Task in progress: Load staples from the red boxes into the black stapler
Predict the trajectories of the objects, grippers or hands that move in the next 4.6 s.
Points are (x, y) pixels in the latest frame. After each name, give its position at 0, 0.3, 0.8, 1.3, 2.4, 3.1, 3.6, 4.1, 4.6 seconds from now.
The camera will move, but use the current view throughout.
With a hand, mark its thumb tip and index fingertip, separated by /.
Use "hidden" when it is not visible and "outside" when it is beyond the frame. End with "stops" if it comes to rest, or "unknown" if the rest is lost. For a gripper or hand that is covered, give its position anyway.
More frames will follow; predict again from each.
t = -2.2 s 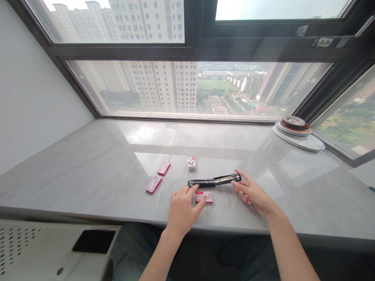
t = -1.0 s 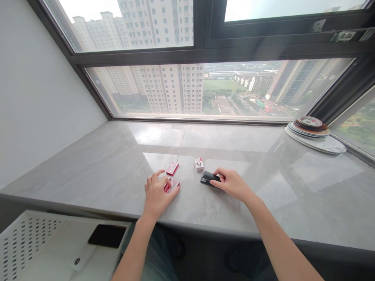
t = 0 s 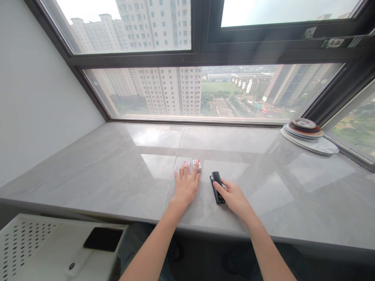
black stapler: (217, 187) (212, 184) (178, 182) (158, 172) stops
red staple box: (185, 166) (187, 167) (166, 170) hidden (150, 164) stops
small white and pink box: (197, 165) (195, 170) (172, 171) (154, 164) stops
left hand: (199, 175)/(198, 163) (197, 178)/(199, 170) (172, 182)/(176, 173) (153, 170)/(157, 164) (181, 181)/(183, 169) (208, 195)/(207, 180) (209, 196)/(208, 180) unknown
right hand: (216, 183)/(214, 182) (212, 181)/(210, 176) (177, 182)/(176, 176) (157, 170)/(156, 170) (223, 197)/(222, 180) (218, 197)/(217, 182) unknown

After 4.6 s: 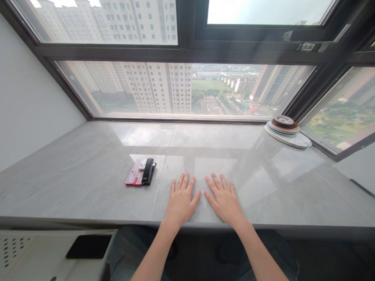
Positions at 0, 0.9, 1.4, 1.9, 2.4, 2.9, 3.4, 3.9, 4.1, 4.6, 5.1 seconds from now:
black stapler: (148, 172) (148, 172) (148, 172) (148, 172) (148, 172) (148, 172) (148, 172) (148, 172) (148, 172) (148, 172) (161, 163)

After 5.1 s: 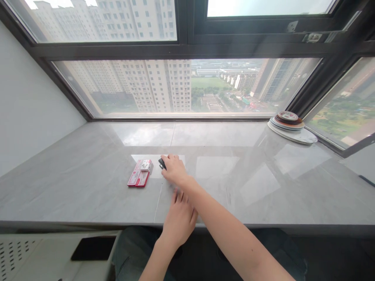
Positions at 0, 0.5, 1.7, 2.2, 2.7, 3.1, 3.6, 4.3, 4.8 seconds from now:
black stapler: (163, 164) (196, 172) (208, 169) (208, 169) (208, 169) (208, 169) (208, 169) (212, 179) (211, 179)
red staple box: (142, 180) (142, 180) (160, 184) (206, 191) (200, 191) (203, 192) (204, 193) stops
left hand: (197, 208)/(200, 191) (199, 195)/(198, 179) (160, 192)/(159, 184) (201, 197)/(203, 185) (198, 197)/(201, 181) (197, 197)/(201, 180) (195, 189)/(198, 186) (197, 187)/(195, 181) (197, 188)/(195, 182)
right hand: (165, 169)/(162, 159) (193, 173)/(192, 167) (233, 193)/(230, 186) (212, 187)/(215, 195) (207, 189)/(205, 193) (211, 189)/(209, 190) (209, 198)/(206, 191) (203, 180)/(201, 180) (204, 181)/(202, 180)

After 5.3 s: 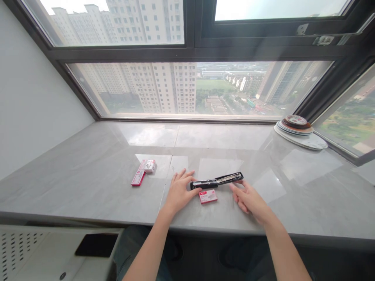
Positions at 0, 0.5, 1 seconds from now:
black stapler: (216, 182) (202, 181) (214, 179)
left hand: (200, 189)/(198, 185) (200, 189)/(199, 184) (194, 198)/(213, 194)
right hand: (230, 183)/(227, 184) (207, 182)/(205, 178) (215, 178)/(216, 175)

